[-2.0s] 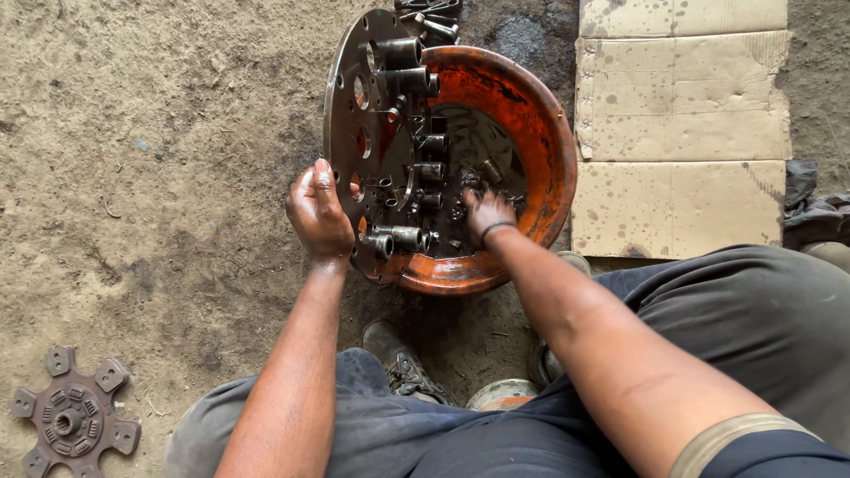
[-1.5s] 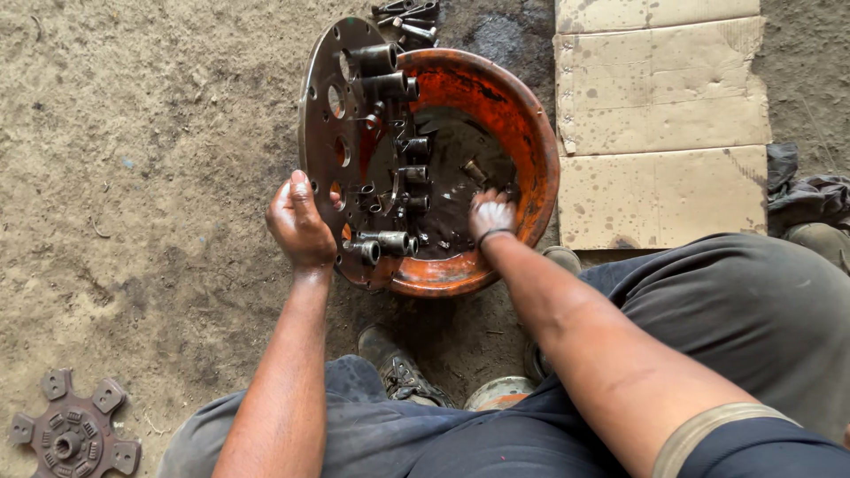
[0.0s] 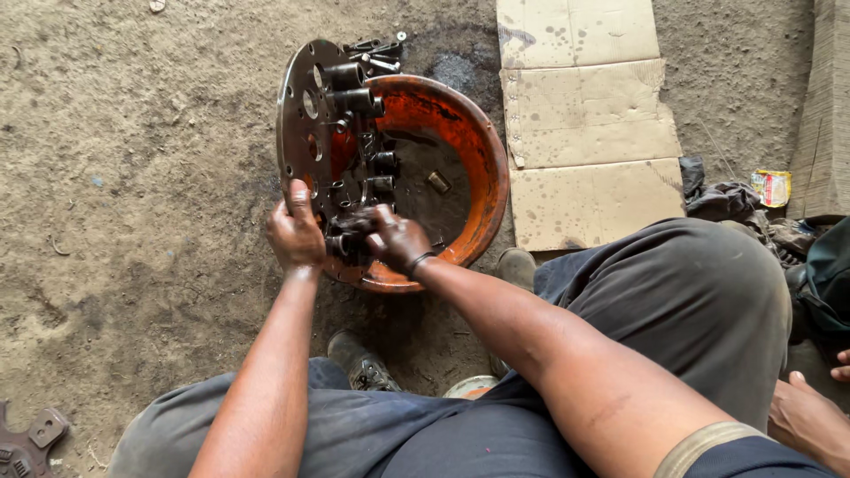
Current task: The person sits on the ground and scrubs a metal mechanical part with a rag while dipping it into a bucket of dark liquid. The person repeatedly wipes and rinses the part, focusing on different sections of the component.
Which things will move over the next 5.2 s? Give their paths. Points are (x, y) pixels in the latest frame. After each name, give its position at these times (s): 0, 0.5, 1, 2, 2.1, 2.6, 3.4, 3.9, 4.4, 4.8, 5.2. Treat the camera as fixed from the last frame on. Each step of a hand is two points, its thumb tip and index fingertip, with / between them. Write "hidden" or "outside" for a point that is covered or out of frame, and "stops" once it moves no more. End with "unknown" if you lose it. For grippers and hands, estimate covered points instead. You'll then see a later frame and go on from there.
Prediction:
round metal clutch plate with cylindrical cups: (329, 149) (327, 166) (331, 164) (326, 162) (328, 158) (326, 156) (328, 162) (329, 146) (317, 153) (326, 155) (333, 153)
dark oil-soaked rag: (356, 226) (448, 214) (440, 226) (335, 231) (341, 217) (329, 232) (334, 242) (333, 238) (331, 237) (348, 223) (346, 228)
left hand: (290, 184)/(310, 217) (314, 206)/(319, 209) (315, 207)/(319, 208) (316, 199)/(323, 202) (313, 194)/(324, 198) (301, 189)/(318, 187) (299, 187)/(316, 185) (304, 181)/(322, 182) (296, 178)/(315, 193) (303, 179)/(318, 191) (309, 178)/(318, 184)
right hand: (373, 239)/(375, 215) (444, 237)/(443, 222) (443, 228)/(444, 218) (343, 244)/(347, 228) (343, 225)/(346, 210) (339, 246)/(332, 229) (326, 229)/(329, 236) (325, 217)/(319, 231) (331, 237)/(313, 218) (337, 204)/(328, 211) (342, 231)/(330, 219)

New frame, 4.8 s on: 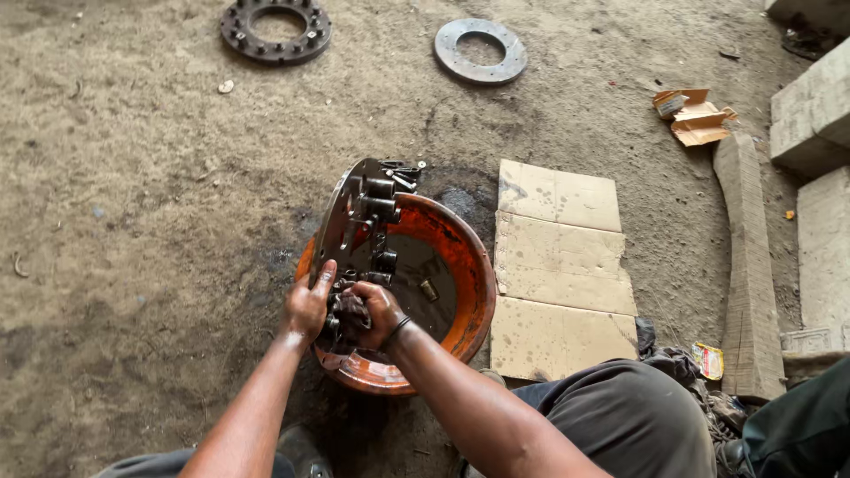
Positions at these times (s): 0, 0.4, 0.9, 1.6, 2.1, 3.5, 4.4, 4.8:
dark oil-soaked rag: (351, 311) (348, 316) (344, 315) (340, 306) (343, 305) (412, 350) (418, 328) (418, 328)
left hand: (329, 263)/(332, 278) (333, 264)/(333, 273) (333, 262)/(340, 278) (327, 263)/(318, 240) (330, 255)/(322, 243) (329, 269)/(323, 286) (331, 269)/(328, 281) (333, 274)/(332, 292)
right hand: (346, 292)/(336, 296) (343, 317)/(335, 305) (341, 298)/(334, 299) (330, 313)/(321, 302) (337, 297)/(331, 297) (413, 341)/(414, 338) (330, 343)/(338, 326) (327, 347)/(340, 333)

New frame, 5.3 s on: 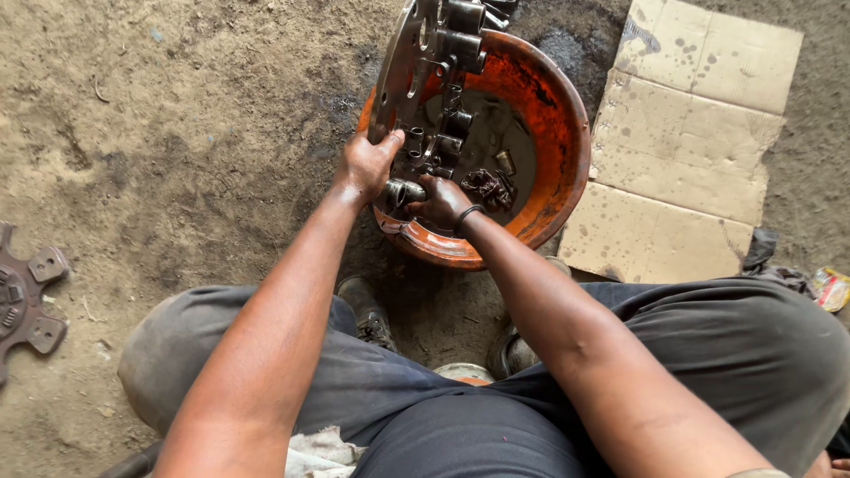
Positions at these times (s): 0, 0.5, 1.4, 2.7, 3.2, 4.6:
left hand: (400, 133)/(403, 142) (405, 144)/(406, 157) (402, 147)/(402, 154) (404, 149)/(405, 154) (408, 151)/(409, 154) (404, 147)/(407, 162)
right hand: (406, 212)/(415, 190) (414, 208)/(421, 194) (416, 208)/(421, 192) (417, 203)/(422, 192) (411, 225)/(412, 209) (409, 204)/(412, 195)

